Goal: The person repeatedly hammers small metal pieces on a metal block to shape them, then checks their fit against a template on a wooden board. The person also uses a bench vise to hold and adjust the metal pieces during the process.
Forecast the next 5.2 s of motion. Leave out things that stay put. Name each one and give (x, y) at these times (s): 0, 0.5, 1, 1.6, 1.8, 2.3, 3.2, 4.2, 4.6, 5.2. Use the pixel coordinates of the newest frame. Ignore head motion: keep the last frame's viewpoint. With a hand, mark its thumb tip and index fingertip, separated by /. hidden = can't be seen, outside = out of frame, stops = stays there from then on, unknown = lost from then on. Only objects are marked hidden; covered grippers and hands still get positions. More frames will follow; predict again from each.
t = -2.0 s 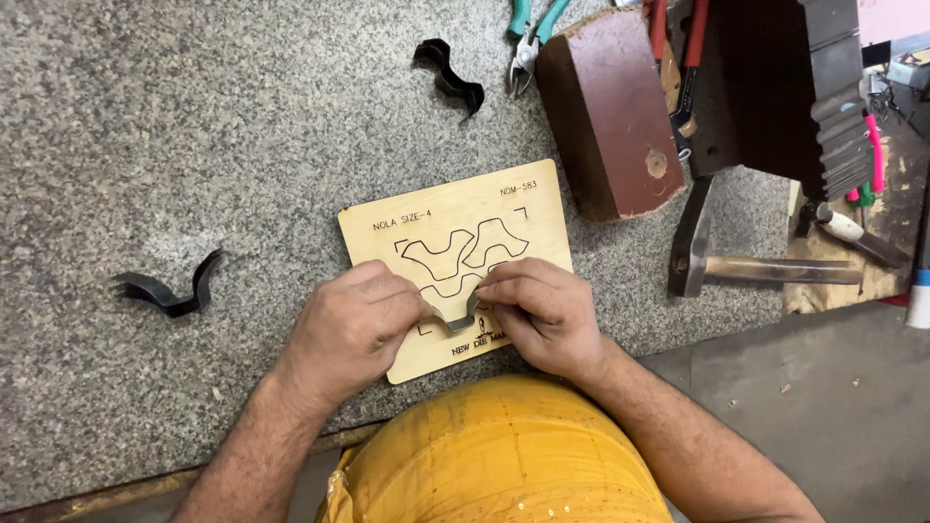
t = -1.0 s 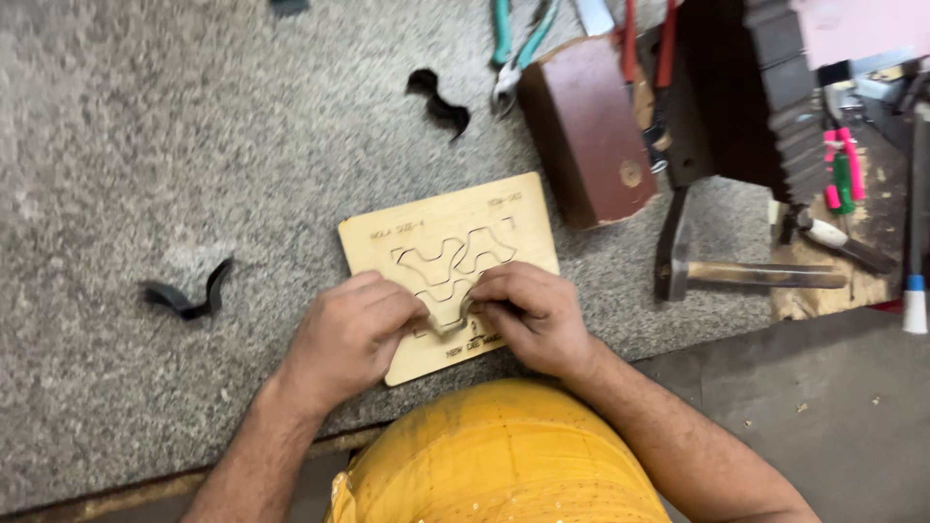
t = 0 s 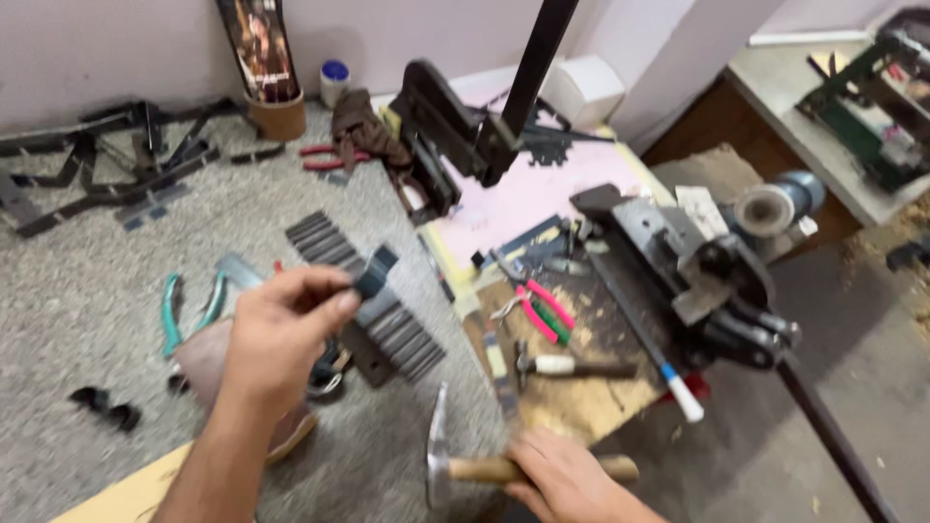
bent dark steel strip: (373, 273) (460, 104) (472, 108) (468, 115) (468, 117) (461, 113) (393, 199) outside outside outside
large cross-peen hammer with wooden handle: (494, 469) (606, 267) (535, 77) (508, 83) (505, 85) (497, 85) (548, 359) (421, 416) stops
left hand: (345, 305)/(344, 290) (452, 109)/(450, 105) (459, 114)/(455, 109) (459, 120)/(455, 113) (457, 119)/(453, 114) (455, 118)/(453, 113) (368, 215)/(362, 202) outside outside outside
right hand: (515, 491)/(516, 453) (599, 289)/(613, 270) (544, 110)/(536, 74) (531, 110)/(508, 71) (534, 102)/(508, 68) (530, 97)/(500, 69) (558, 378)/(536, 335) outside outside outside

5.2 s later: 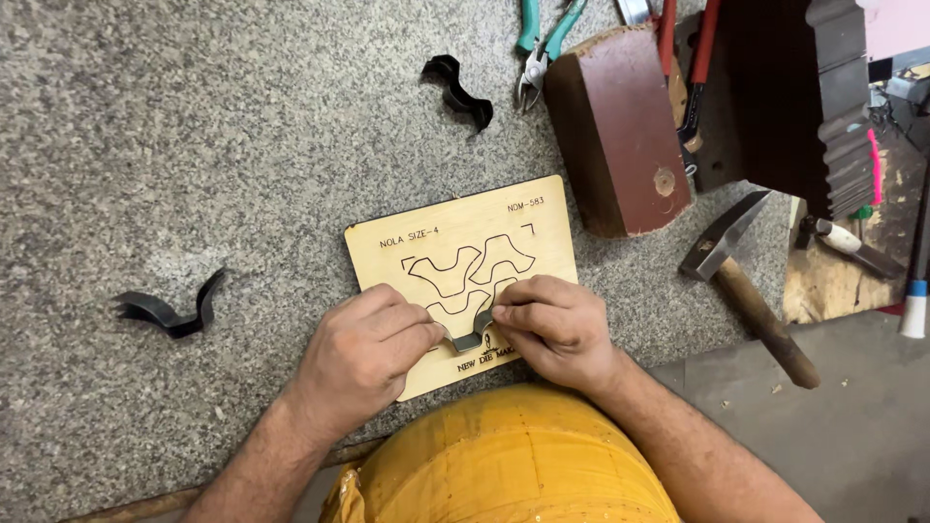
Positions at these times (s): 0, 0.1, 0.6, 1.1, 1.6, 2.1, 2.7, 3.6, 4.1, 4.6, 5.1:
bent dark steel strip: (466, 341) (467, 342) (466, 341) (466, 339) (464, 339) (466, 335) (484, 356) (775, 246) (854, 170) (840, 161) (908, 143)
large cross-peen hammer with wooden handle: (744, 295) (744, 295) (744, 295) (744, 295) (744, 295) (744, 295) (744, 295) (733, 294) outside (920, 281) (882, 275)
left hand: (415, 337)/(438, 332) (416, 338)/(436, 331) (418, 340)/(433, 335) (418, 332)/(435, 334) (433, 340)/(426, 347) (443, 337)/(421, 345) (446, 378)/(451, 358) (777, 282)/(767, 231) (862, 203)/(838, 155) (853, 193)/(821, 149) (900, 171)/(901, 123)
right hand: (498, 323)/(501, 316) (497, 323)/(500, 316) (495, 322)/(497, 314) (498, 321)/(497, 311) (502, 319)/(500, 305) (502, 316)/(498, 305) (514, 330)/(512, 324) (755, 344)/(783, 323) (909, 399)/(919, 353) (896, 362)/outside (869, 355)/(922, 297)

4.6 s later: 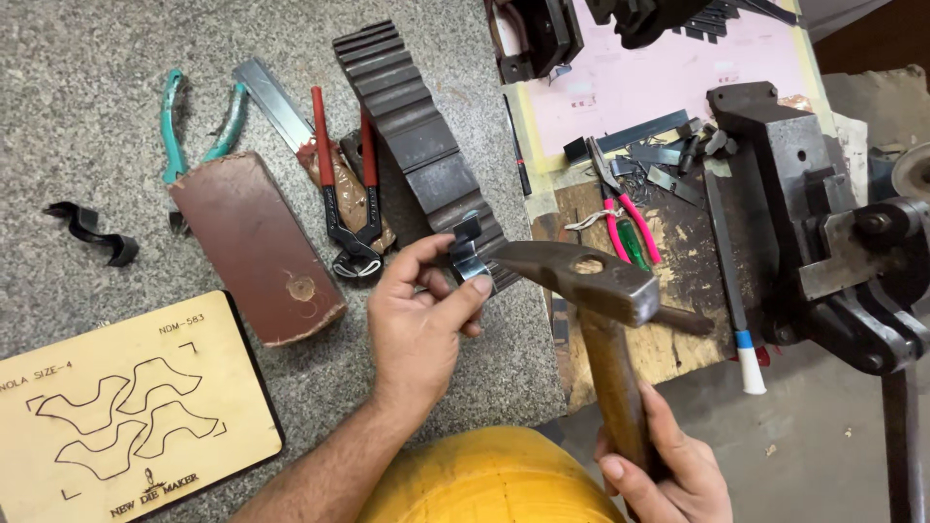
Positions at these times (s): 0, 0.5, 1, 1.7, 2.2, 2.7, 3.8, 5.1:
bent dark steel strip: (468, 253) (465, 237) (478, 223) (481, 220) (485, 232) (335, 334) hidden outside
large cross-peen hammer with wooden handle: (610, 363) (575, 361) (576, 360) (583, 347) (581, 353) (548, 412) (468, 385) (468, 385)
left hand: (481, 284)/(454, 241) (467, 267)/(451, 218) (472, 231)/(465, 226) (474, 231)/(468, 228) (476, 238)/(470, 233) (295, 310)/(312, 300) unknown
right hand: (610, 464)/(638, 382) (590, 457)/(615, 382) (588, 458)/(618, 386) (598, 457)/(625, 381) (597, 451)/(620, 376) (590, 473)/(600, 429) outside (103, 490)/(83, 478)

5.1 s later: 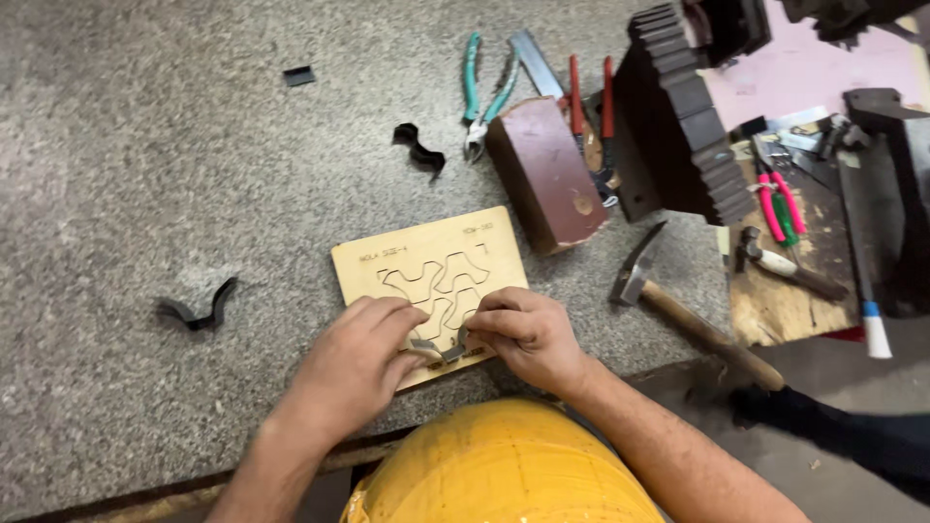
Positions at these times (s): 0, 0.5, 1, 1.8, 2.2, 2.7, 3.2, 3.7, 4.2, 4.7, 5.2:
bent dark steel strip: (450, 352) (439, 340) (440, 340) (439, 334) (441, 334) (442, 333) (521, 309) (623, 303) (729, 229) (735, 198) (730, 204)
large cross-peen hammer with wooden handle: (676, 312) (676, 312) (676, 312) (676, 312) (676, 312) (676, 312) (676, 312) (673, 306) (695, 351) (796, 307) (794, 308)
left hand: (419, 358)/(422, 319) (401, 340)/(414, 328) (396, 342)/(414, 331) (396, 341)/(409, 333) (400, 336)/(414, 330) (400, 333)/(415, 325) (520, 348)/(507, 312) (630, 324)/(622, 292) (735, 249)/(730, 218) (741, 218)/(734, 189) (738, 218)/(735, 191)
right hand: (476, 337)/(473, 323) (467, 328)/(463, 315) (467, 328)/(463, 315) (468, 319)/(460, 301) (469, 320)/(464, 303) (472, 318)/(468, 304) (537, 329)/(556, 341) (679, 332)/(706, 312) (758, 399)/(761, 372) (832, 374)/(851, 316) (824, 364)/(857, 310)

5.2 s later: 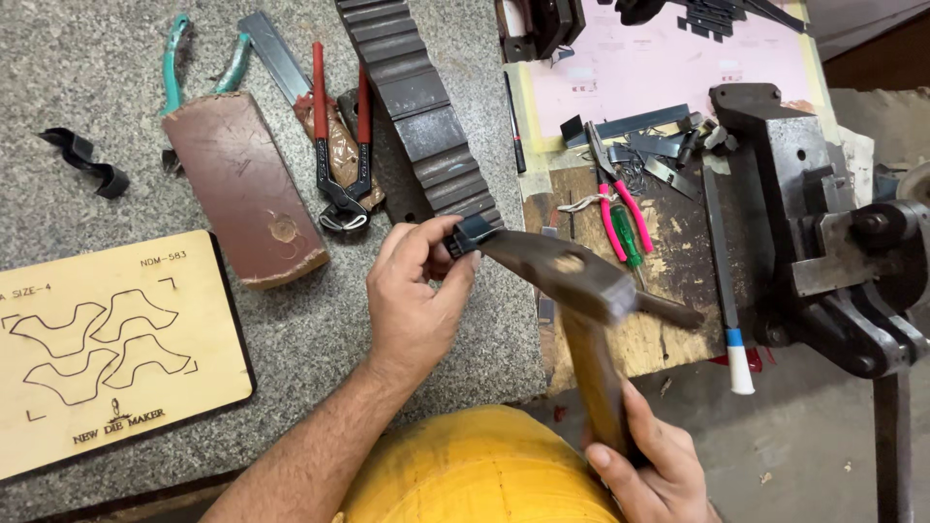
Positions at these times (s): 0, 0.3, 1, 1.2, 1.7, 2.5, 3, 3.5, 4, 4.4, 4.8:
bent dark steel strip: (468, 235) (471, 238) (472, 237) (472, 232) (351, 318) outside outside outside outside stops
large cross-peen hammer with wooden handle: (593, 363) (612, 367) (577, 347) (571, 345) (547, 382) (431, 340) (394, 334) stops
left hand: (473, 255)/(462, 219) (474, 253)/(466, 222) (478, 260)/(467, 228) (474, 261)/(464, 229) (342, 320)/(337, 302) outside (13, 446)/(6, 419) outside outside outside outside
right hand: (596, 445)/(624, 378) (596, 444)/(629, 375) (589, 449)/(617, 384) (583, 444)/(606, 373) (576, 448)/(592, 401) (463, 405)/(466, 360) (70, 416)/(50, 381) (74, 388)/(48, 382) (83, 381)/(59, 377) (85, 378)/(60, 371) (91, 376)/(67, 370)

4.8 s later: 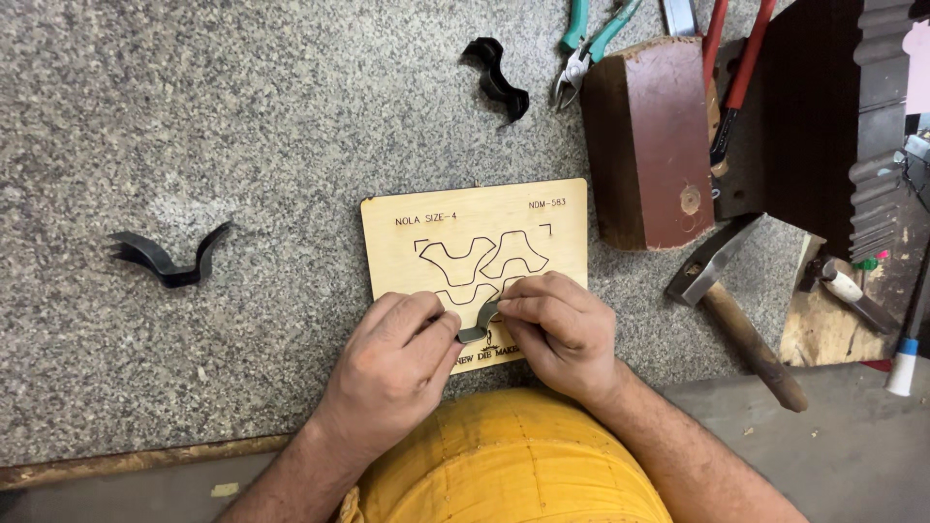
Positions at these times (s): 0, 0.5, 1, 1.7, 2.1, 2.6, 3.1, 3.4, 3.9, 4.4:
bent dark steel strip: (471, 334) (471, 333) (540, 366) outside outside outside stops
long steel lever handle of the bench bender: outside outside outside outside outside (928, 522) outside outside outside (922, 517)
left hand: (456, 346)/(460, 321) (456, 347)/(456, 322) (509, 374)/(519, 341) outside outside outside stops
right hand: (504, 312)/(507, 307) (505, 312)/(509, 304) (565, 345)/(573, 334) outside (904, 452)/(919, 461) (915, 493)/(922, 510) (912, 511)/(912, 516) (910, 506)/(910, 510) (917, 495)/(917, 497) (914, 497)/(912, 498)

